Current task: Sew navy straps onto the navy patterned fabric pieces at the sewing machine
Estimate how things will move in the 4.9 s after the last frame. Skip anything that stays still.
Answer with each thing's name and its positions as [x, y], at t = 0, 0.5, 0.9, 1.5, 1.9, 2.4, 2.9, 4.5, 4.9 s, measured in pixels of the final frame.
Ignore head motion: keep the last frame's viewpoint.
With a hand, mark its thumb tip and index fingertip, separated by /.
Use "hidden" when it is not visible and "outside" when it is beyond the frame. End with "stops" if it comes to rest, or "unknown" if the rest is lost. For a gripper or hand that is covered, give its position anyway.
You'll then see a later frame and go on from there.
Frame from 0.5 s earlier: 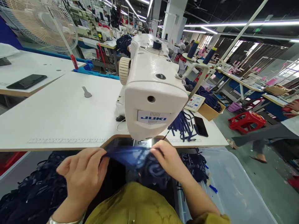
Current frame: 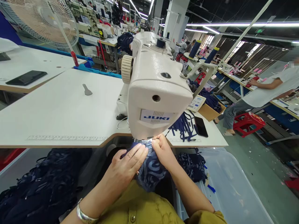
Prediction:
navy patterned fabric piece: [149, 167] [150, 166] [149, 166] [156, 164] [156, 163] [156, 165] [152, 168] [154, 164] [155, 163]
navy strap: hidden hidden hidden hidden [182, 126] [161, 140] [160, 136] [150, 143] [150, 143]
left hand: [138, 163]/[150, 152] [133, 159]/[146, 147] [134, 159]/[147, 147] [134, 160]/[148, 148] [134, 161]/[146, 150] [156, 177]/[148, 149] [137, 166]/[149, 159] [150, 159]/[151, 148] [149, 158]/[151, 148]
right hand: [152, 142]/[153, 141] [152, 139]/[153, 140] [151, 138]/[151, 139] [180, 121]/[180, 120] [181, 121]/[181, 123] [158, 138]/[156, 140] [154, 141]/[155, 138] [149, 134]/[144, 134] [148, 133]/[143, 128]

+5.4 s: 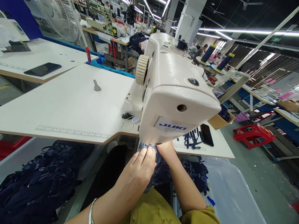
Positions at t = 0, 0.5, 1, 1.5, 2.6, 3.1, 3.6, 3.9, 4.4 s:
navy patterned fabric piece: [159, 169] [157, 169] [157, 171] [158, 170] [147, 164] [139, 167] [146, 175] [145, 184] [145, 183]
navy strap: [155, 146] [154, 146] [154, 146] [155, 145] hidden [169, 136] [174, 158] [154, 165] [150, 169]
right hand: [153, 134]/[148, 129] [153, 134]/[149, 127] [154, 135]/[149, 133] [155, 135]/[150, 134] [151, 131]/[149, 128] [180, 129]/[177, 130] [191, 148]/[187, 148] [152, 168]/[150, 165] [150, 169]/[148, 168]

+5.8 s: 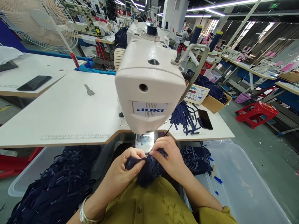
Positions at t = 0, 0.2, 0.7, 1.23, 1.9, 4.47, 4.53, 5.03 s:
navy patterned fabric piece: [149, 169] [148, 169] [150, 174] [150, 176] [152, 177] [154, 159] [154, 158] [151, 156]
navy strap: [158, 152] [151, 158] [158, 154] [156, 150] [164, 154] [151, 138] stops
left hand: [143, 160]/[138, 164] [143, 161]/[138, 165] [149, 162]/[148, 163] [148, 164]/[152, 164] [149, 164]/[151, 164] [146, 150]/[149, 140] [146, 151]/[149, 141] [141, 156]/[153, 149]
right hand: [154, 152]/[155, 151] [155, 159]/[150, 158] [152, 162]/[153, 154] [152, 161]/[153, 157] [155, 160]/[156, 162] [154, 129]/[152, 129] [154, 130]/[152, 131] unknown

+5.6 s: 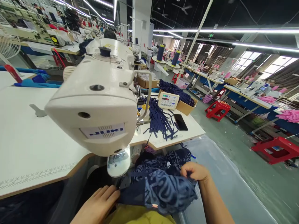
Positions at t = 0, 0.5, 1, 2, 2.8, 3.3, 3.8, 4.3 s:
navy patterned fabric piece: [159, 190] [132, 200] [133, 188] [126, 181] [130, 178] [131, 177] [130, 179] [131, 173]
left hand: [108, 198]/[118, 199] [113, 192]/[122, 191] [123, 193]/[128, 187] [112, 181]/[127, 166] [110, 176]/[122, 161] [109, 176]/[121, 160] [107, 176]/[119, 161] [125, 175]/[122, 160]
right hand: [186, 180]/[186, 180] [130, 170]/[132, 183] [130, 168]/[129, 178] [126, 156]/[128, 156] [130, 147]/[130, 148] [130, 148]/[130, 151] [129, 147]/[128, 151] [131, 147]/[130, 148]

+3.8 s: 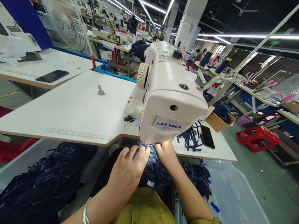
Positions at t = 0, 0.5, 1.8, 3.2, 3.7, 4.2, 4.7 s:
navy patterned fabric piece: [154, 169] [156, 165] [155, 167] [164, 174] [150, 172] [162, 171] [145, 166]
navy strap: hidden hidden hidden hidden hidden [183, 136] [163, 142]
left hand: [139, 158]/[149, 149] [153, 164]/[152, 150] [142, 160]/[153, 151] [151, 194]/[157, 174] [145, 159]/[146, 153] [155, 165]/[154, 153] [142, 163]/[150, 155]
right hand: [157, 141]/[156, 143] [159, 141]/[158, 142] [158, 143]/[158, 142] [169, 151]/[167, 156] [181, 129]/[181, 126] [184, 129]/[183, 136] [159, 146]/[159, 145]

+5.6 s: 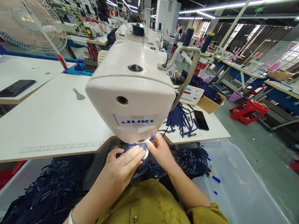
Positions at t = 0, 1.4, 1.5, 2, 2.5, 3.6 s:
navy patterned fabric piece: [143, 167] [150, 166] [150, 166] [146, 167] stops
left hand: [139, 161]/[147, 153] [144, 156]/[145, 147] [144, 156]/[145, 147] [142, 158]/[142, 147] [143, 160]/[145, 148] [142, 158]/[144, 147]
right hand: [146, 142]/[148, 141] [142, 132]/[139, 131] [142, 132]/[139, 131] [143, 134]/[139, 127] [141, 133]/[137, 125] [143, 134]/[140, 126]

